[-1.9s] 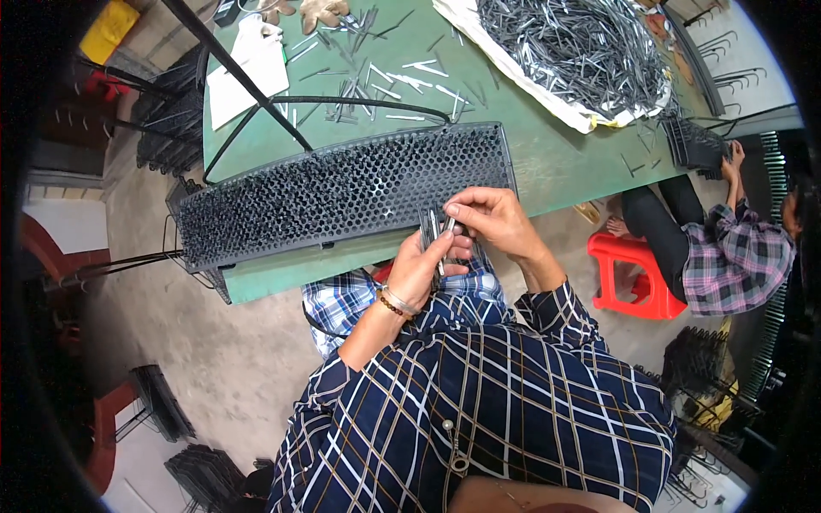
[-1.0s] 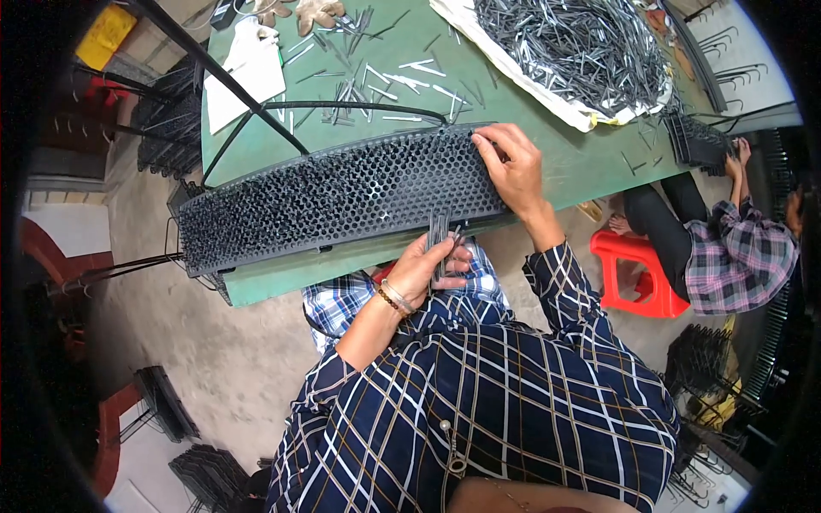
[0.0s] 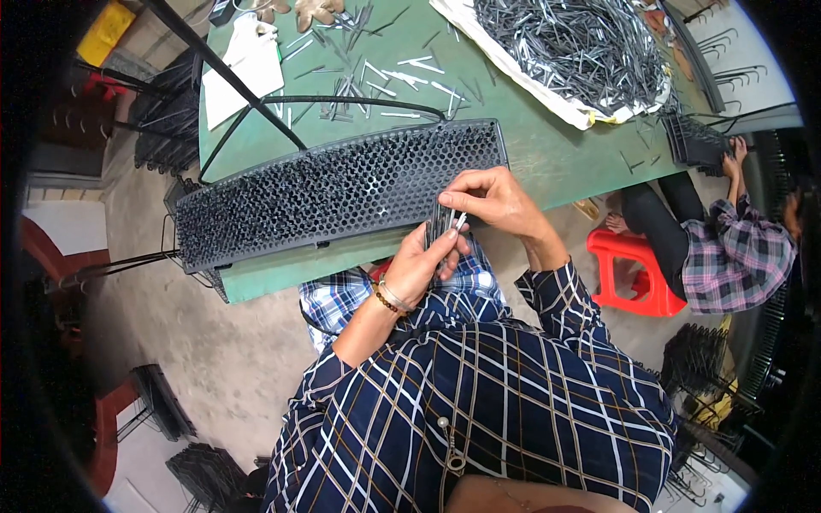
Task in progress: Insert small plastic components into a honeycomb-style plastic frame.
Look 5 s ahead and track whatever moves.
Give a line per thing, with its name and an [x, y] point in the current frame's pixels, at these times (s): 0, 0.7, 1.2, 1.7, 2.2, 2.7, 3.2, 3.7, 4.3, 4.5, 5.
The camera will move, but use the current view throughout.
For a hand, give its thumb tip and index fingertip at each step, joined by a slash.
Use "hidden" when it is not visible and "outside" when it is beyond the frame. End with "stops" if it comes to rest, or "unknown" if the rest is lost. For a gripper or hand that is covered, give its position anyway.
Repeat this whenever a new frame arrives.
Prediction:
small bundle of gray plastic strips: [440, 223] [437, 228] [436, 230] [439, 232] [430, 218] [431, 225] [424, 231] stops
thin gray plastic strip: hidden hidden hidden hidden [449, 207] [462, 189] hidden hidden hidden hidden hidden
right hand: [446, 201]/[444, 201] [497, 140]/[492, 137] [500, 126]/[496, 120] [484, 144]/[485, 136] [455, 211]/[451, 209] [474, 174]/[466, 168] [421, 147]/[417, 138] [429, 142]/[424, 133] [424, 153]/[422, 143] stops

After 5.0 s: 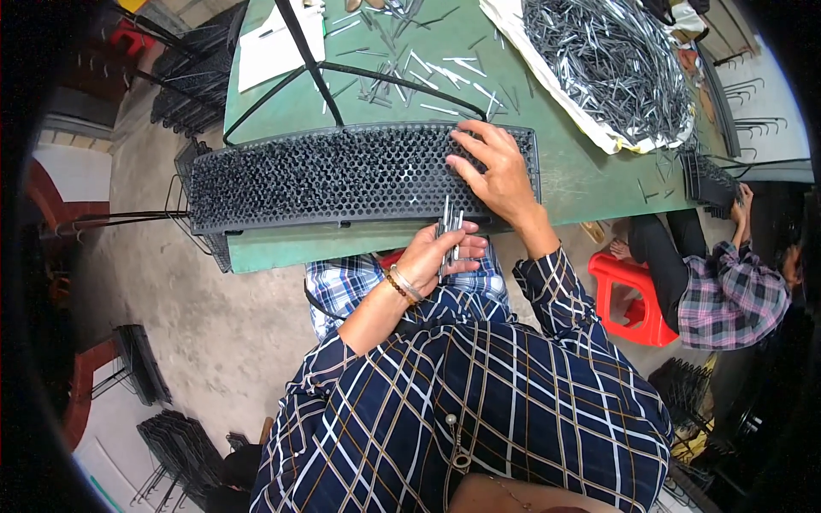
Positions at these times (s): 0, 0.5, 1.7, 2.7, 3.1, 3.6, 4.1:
thin gray plastic strip: hidden hidden hidden [475, 190] [499, 135] [493, 136] [487, 161]
right hand: [460, 155]/[460, 143] [471, 203]/[467, 204] [480, 152]/[481, 143] [493, 173]/[487, 172] [507, 139]/[504, 135] [503, 140]/[498, 135] [506, 145]/[500, 140]

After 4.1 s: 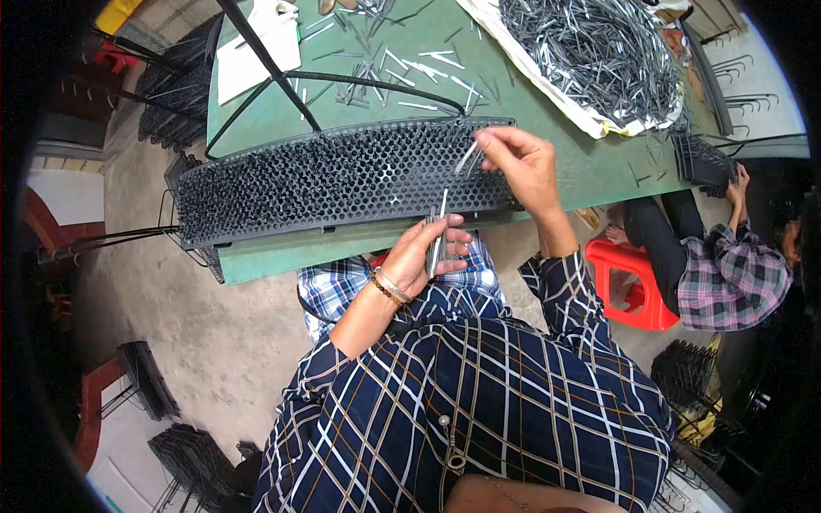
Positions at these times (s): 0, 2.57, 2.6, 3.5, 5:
left hand: [444, 222]/[460, 220] [452, 225]/[461, 225] [453, 225]/[461, 225] [457, 224]/[467, 220] [461, 224]/[472, 222]
right hand: [485, 137]/[478, 133] [470, 142]/[473, 136] [469, 143]/[472, 138] [463, 188]/[458, 184] [512, 136]/[508, 131]

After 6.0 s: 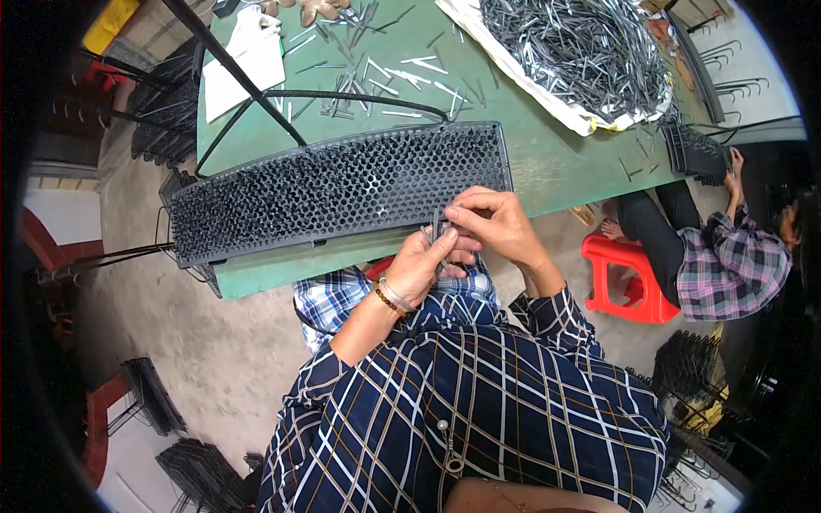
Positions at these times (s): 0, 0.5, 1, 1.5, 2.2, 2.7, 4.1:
right hand: [452, 215]/[451, 213] [496, 140]/[495, 132] [486, 151]/[485, 139] [474, 188]/[469, 182] [522, 137]/[519, 135] [499, 139]/[500, 133] [503, 142]/[511, 123]

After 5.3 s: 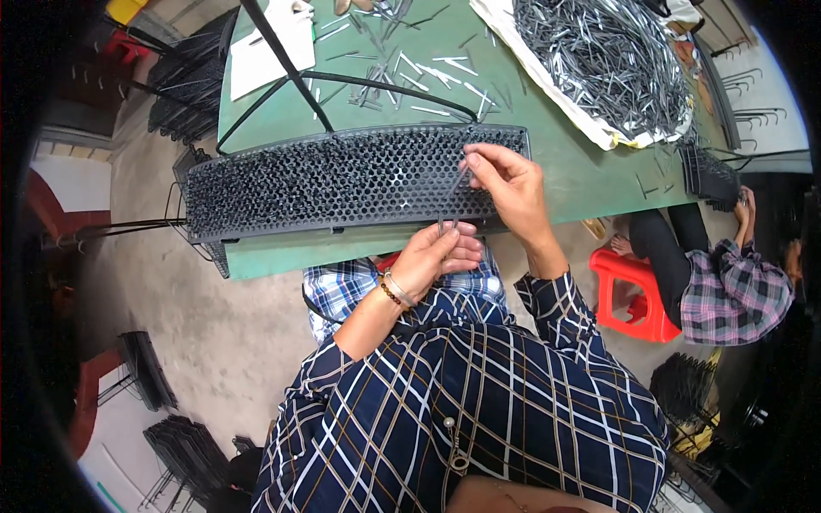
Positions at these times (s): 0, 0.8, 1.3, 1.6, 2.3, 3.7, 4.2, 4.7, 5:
thin gray plastic strip: [457, 181] [437, 145] [430, 151] [432, 148] hidden hidden hidden hidden hidden
right hand: [472, 160]/[465, 150] [447, 147]/[440, 133] [443, 148]/[434, 137] [444, 148]/[437, 135] [447, 194]/[443, 187] [459, 153]/[457, 141] [455, 162]/[451, 149] [545, 156]/[544, 146] [571, 163]/[571, 160]

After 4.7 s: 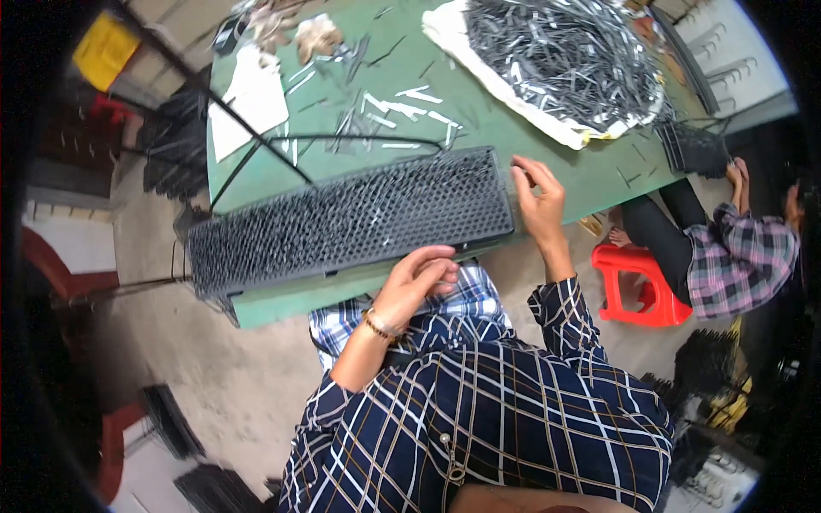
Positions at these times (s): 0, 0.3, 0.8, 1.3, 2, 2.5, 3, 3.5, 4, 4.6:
handful of gray plastic strips: hidden hidden hidden hidden hidden [565, 93] [583, 81] [543, 41] [553, 64] [520, 47]
left hand: [443, 262]/[451, 251] [480, 185]/[487, 176] [578, 124]/[574, 101] [569, 120]/[562, 98] [576, 118]/[568, 107] [571, 116]/[564, 108] [574, 96]/[564, 81] [553, 31]/[553, 37] [573, 79]/[568, 74] [544, 63]/[534, 57]
right hand: [518, 171]/[517, 161] [549, 171]/[549, 167] [543, 174]/[544, 172] [540, 180]/[542, 175] [543, 179]/[547, 174] [542, 175]/[545, 171] [541, 171]/[541, 168] [545, 171]/[546, 170] [580, 88]/[560, 73] [532, 73]/[521, 64]

